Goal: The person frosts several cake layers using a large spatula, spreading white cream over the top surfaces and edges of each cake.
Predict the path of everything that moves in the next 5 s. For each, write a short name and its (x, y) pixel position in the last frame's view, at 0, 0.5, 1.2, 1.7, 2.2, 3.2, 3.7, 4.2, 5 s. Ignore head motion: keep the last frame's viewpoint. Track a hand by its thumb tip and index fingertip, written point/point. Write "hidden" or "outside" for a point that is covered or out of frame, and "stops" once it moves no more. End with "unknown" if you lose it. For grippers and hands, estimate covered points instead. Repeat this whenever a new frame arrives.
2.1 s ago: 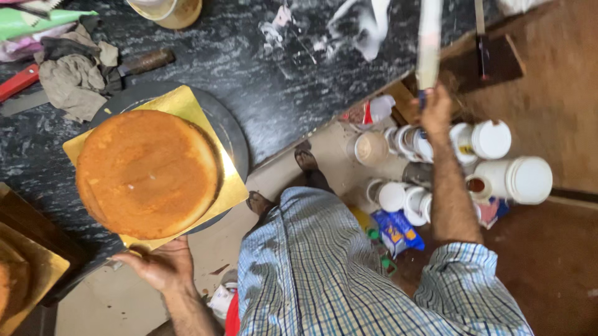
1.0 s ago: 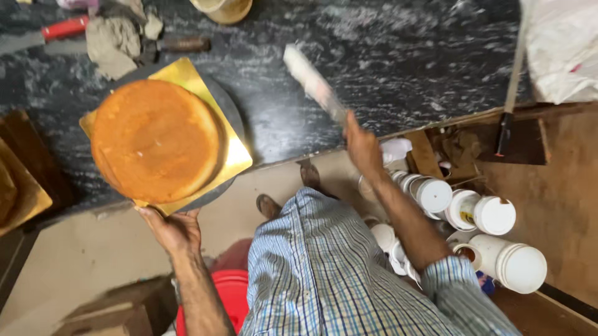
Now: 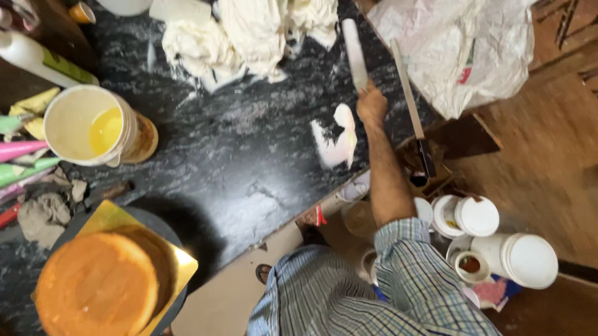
blue-handled icing spatula: (358, 70) (391, 73) (325, 171) (349, 154) (390, 133) (298, 167) (370, 161) (327, 192) (193, 224)
round sponge cake on gold board: (101, 283) (104, 273) (97, 261) (99, 262) (113, 260) (123, 233) (147, 204) (152, 227) (150, 205)
dark round cake turntable: (120, 271) (120, 271) (120, 271) (120, 271) (120, 271) (125, 248) (161, 217) (161, 237) (151, 225)
left hand: (114, 300)/(106, 281) (139, 322)/(93, 324) outside/(70, 317) outside/(86, 319) outside/(108, 311) (113, 300)/(120, 284) (130, 267)/(139, 252) (100, 279)/(121, 276) (182, 260)/(181, 244)
right hand: (360, 84)/(369, 71) (389, 79)/(393, 59) (353, 201)/(336, 185) (373, 184)/(363, 157) (399, 158)/(407, 140) (315, 204)/(309, 189) (385, 192)/(381, 178) (337, 208)/(331, 198) (215, 238)/(193, 227)

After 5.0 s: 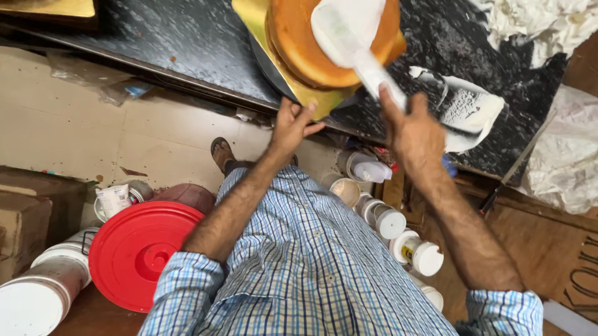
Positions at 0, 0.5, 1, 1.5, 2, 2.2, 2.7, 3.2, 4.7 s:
blue-handled icing spatula: (383, 86) (416, 75) (411, 75) (407, 79) (397, 72) (343, 82) (368, 91) (360, 66) (402, 34)
round sponge cake on gold board: (335, 33) (338, 38) (336, 44) (330, 44) (329, 35) (334, 37) (337, 38) (339, 21) (339, 28)
dark round cake turntable: (313, 49) (323, 46) (319, 53) (318, 51) (320, 45) (323, 47) (324, 47) (326, 35) (331, 43)
left hand: (312, 103)/(305, 89) (297, 113)/(280, 83) (298, 117)/(281, 85) (280, 107)/(265, 77) (286, 104)/(271, 74) (318, 134)/(314, 102) (323, 134)/(312, 107) (293, 84)/(284, 82) (263, 62)/(273, 60)
right hand: (385, 115)/(379, 89) (417, 115)/(414, 85) (415, 116)/(415, 88) (407, 118)/(409, 94) (399, 117)/(401, 91) (360, 127)/(359, 100) (376, 125)/(374, 100) (377, 112)/(373, 85) (403, 76)/(407, 50)

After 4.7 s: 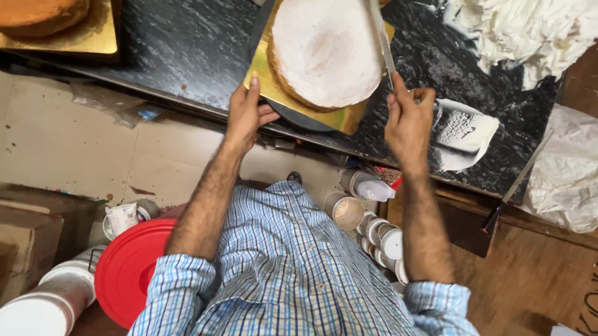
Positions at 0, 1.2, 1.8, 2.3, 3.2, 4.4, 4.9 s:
blue-handled icing spatula: (386, 56) (354, 51) (360, 91) (420, 124) (395, 168) (419, 171) (422, 180)
round sponge cake on gold board: (327, 49) (340, 58) (330, 63) (294, 45) (180, 75) outside outside
dark round cake turntable: (318, 63) (322, 78) (308, 91) (278, 63) (362, 90) stops
left hand: (254, 80)/(264, 77) (325, 137)/(324, 135) (259, 119)/(280, 120) (247, 95)/(247, 91) (133, 127)/(148, 109) (264, 87)/(269, 83) (149, 92)/(149, 89)
right hand: (387, 96)/(390, 72) (398, 53)/(379, 41) (398, 107)/(361, 83) (459, 145)/(435, 133) (381, 183)/(393, 163) (408, 166)/(418, 168) (416, 180)/(424, 178)

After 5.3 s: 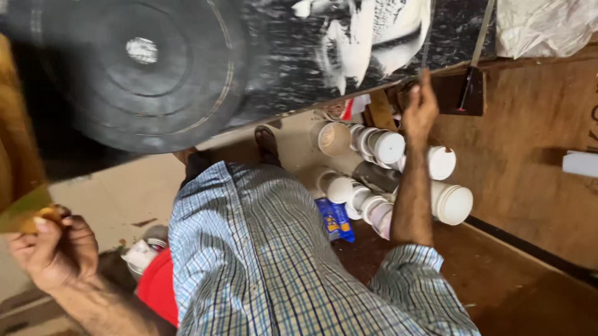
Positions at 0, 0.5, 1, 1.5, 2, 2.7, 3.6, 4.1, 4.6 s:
blue-handled icing spatula: (426, 54) (348, 66) (253, 41) (222, 32) (187, 66) (200, 32) (196, 56) (198, 64) (195, 53)
round sponge cake on gold board: (14, 149) (82, 84) (110, 55) (53, 46) (43, 64) (46, 77) (28, 94) (31, 103) (36, 89)
dark round cake turntable: (141, 50) (141, 50) (119, 66) (111, 49) (93, 75) (58, 95) (77, 94) (32, 116) (50, 101)
left hand: (48, 216)/(36, 215) (125, 174)/(97, 152) (162, 133)/(101, 118) (168, 131)/(156, 105) (135, 131)/(134, 126) (120, 162)/(81, 143) (151, 163)/(131, 142) (51, 169)/(79, 126) (110, 156)/(93, 130)
right hand: (414, 86)/(425, 69) (360, 98)/(365, 76) (304, 97)/(291, 63) (248, 67)/(220, 42) (236, 106)/(206, 82) (243, 77)/(212, 51) (227, 92)/(193, 68) (227, 98)/(200, 72) (220, 86)/(191, 59)

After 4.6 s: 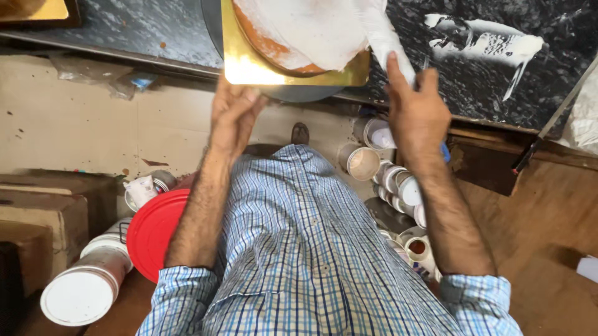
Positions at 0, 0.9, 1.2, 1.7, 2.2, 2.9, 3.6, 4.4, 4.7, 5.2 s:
blue-handled icing spatula: (392, 54) (318, 67) outside (409, 59) (334, 70) outside (359, 61) (425, 116) (441, 41) (414, 70)
round sponge cake on gold board: (301, 23) outside outside outside outside outside outside (317, 14) (314, 15) (311, 27)
dark round cake turntable: (280, 34) (300, 30) (300, 29) (303, 33) (282, 43) (259, 30) (218, 62) (297, 73) (319, 61) (317, 79)
left hand: (262, 97)/(252, 68) (220, 18)/(232, 10) outside/(224, 19) outside/(220, 8) (285, 96)/(271, 79) (280, 67)/(283, 61) (172, 46)/(207, 24) (216, 53)/(244, 54) (216, 39)/(238, 40) (221, 64)/(232, 51)
right hand: (389, 89)/(389, 57) (353, 115)/(342, 87) (437, 58)/(435, 29) (413, 92)/(430, 59) (352, 125)/(345, 98) (362, 15)/outside (402, 73)/(361, 60) (407, 144)/(422, 123) (433, 99)/(444, 70) (415, 117)/(420, 88)

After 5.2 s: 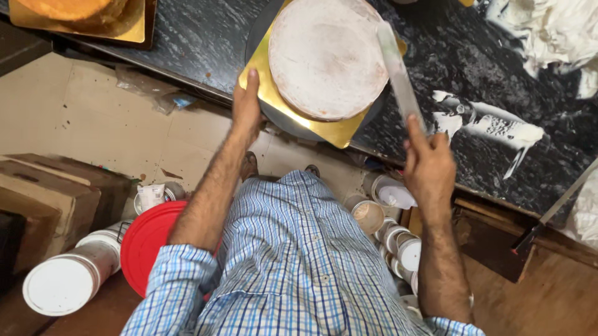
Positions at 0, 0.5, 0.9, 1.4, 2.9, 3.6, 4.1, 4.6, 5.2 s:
blue-handled icing spatula: (406, 98) (406, 106) (452, 101) (412, 83) (497, 182) (421, 178) (511, 163) (470, 181) (450, 176)
round sponge cake on gold board: (329, 58) (324, 55) (299, 58) outside hidden hidden hidden hidden hidden
round sponge cake on gold board: (73, 9) (73, 9) (73, 9) hidden (261, 38) (380, 119) (391, 96) (383, 85) (373, 73)
dark round cake turntable: (318, 73) (307, 77) (307, 77) (307, 77) (307, 77) (307, 77) (394, 100) (397, 92) (383, 79)
left hand: (252, 72)/(263, 67) (251, 93)/(250, 94) (241, 113)/(249, 111) outside (192, 103)/(192, 90) (283, 152)/(277, 144) (302, 142)/(289, 125) (302, 130)/(301, 116) (288, 121)/(284, 105)
right hand: (405, 140)/(409, 112) (400, 154)/(409, 128) (422, 138)/(427, 128) (394, 108)/(403, 100) (452, 206)/(483, 198) (421, 220)/(435, 213) (485, 190)/(508, 186) (453, 216)/(459, 204) (437, 203)/(440, 194)

